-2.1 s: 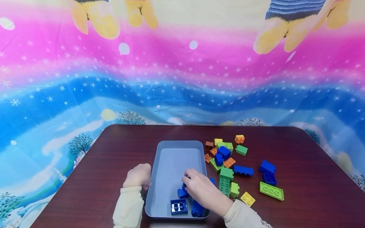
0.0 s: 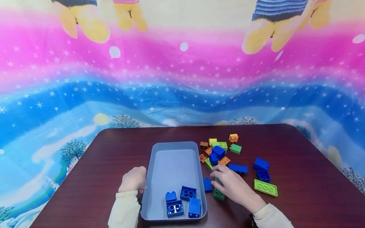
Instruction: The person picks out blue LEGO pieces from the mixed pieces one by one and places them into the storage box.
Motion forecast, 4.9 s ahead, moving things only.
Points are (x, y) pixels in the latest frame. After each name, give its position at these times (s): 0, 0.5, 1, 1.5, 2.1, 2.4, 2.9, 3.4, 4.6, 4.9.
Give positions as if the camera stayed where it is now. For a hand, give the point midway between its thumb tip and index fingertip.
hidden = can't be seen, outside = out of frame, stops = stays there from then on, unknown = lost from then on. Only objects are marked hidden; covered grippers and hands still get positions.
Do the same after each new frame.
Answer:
blue 2x2 LEGO brick: (263, 175) (263, 175) (263, 175) (263, 175) hidden hidden hidden (255, 177) (245, 167) (241, 167)
right hand: (212, 182) (221, 179) (226, 179) (236, 177) (250, 177) (251, 180) (255, 179) (256, 178) (245, 167) (241, 167)

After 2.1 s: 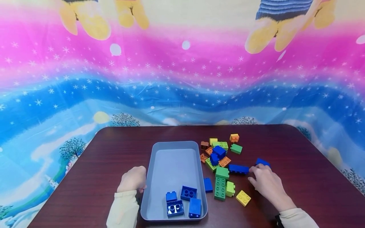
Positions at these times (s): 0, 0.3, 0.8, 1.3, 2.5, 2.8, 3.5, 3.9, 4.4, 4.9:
blue 2x2 LEGO brick: hidden hidden hidden (256, 178) (247, 168) (243, 167) (231, 166) (222, 166) (213, 165) (196, 174)
right hand: (251, 178) (252, 180) (255, 179) (257, 179) (246, 168) (242, 167) (230, 165) (221, 166) (213, 166) (196, 175)

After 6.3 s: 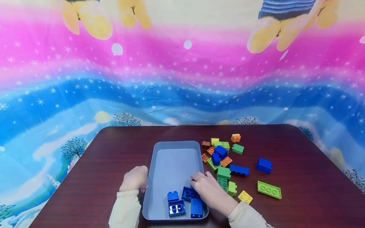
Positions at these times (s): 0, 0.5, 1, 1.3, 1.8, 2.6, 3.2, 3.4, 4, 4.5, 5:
right hand: (193, 187) (193, 189) (198, 184) (201, 182) (210, 178) (227, 169) (238, 165) (243, 166) (250, 166) (255, 166) (260, 166)

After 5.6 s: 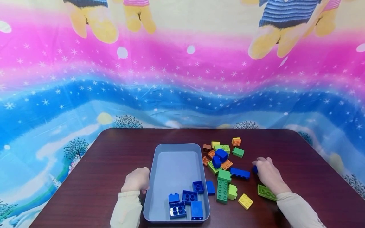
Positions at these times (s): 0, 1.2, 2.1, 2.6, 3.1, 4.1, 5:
tall blue LEGO block: (257, 170) (235, 158) (225, 156) (214, 155) (197, 164) (193, 177) (194, 178)
right hand: (259, 168) (237, 160) (227, 159) (215, 158) (197, 168) (191, 180) (196, 181)

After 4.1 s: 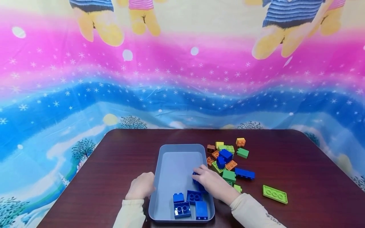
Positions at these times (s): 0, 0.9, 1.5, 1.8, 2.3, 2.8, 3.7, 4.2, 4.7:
long blue LEGO brick: (245, 174) (245, 174) (245, 174) (243, 173) (241, 172) (239, 171) (238, 171) (235, 168) (232, 166)
right hand: (196, 180) (200, 181) (217, 170) (226, 169) (236, 171) (241, 172) (241, 170) (241, 168) (237, 166)

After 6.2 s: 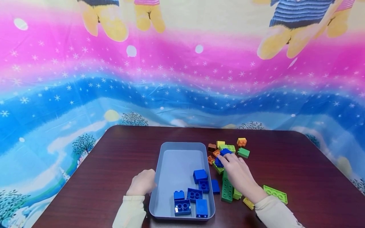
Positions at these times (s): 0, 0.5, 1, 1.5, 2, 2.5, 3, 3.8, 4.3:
long blue LEGO brick: (221, 163) (212, 162) (197, 168) (186, 175) (180, 185) (180, 188) (183, 186) stops
right hand: (224, 162) (215, 162) (198, 169) (186, 176) (179, 185) (179, 191) (183, 185) (218, 154) (222, 157)

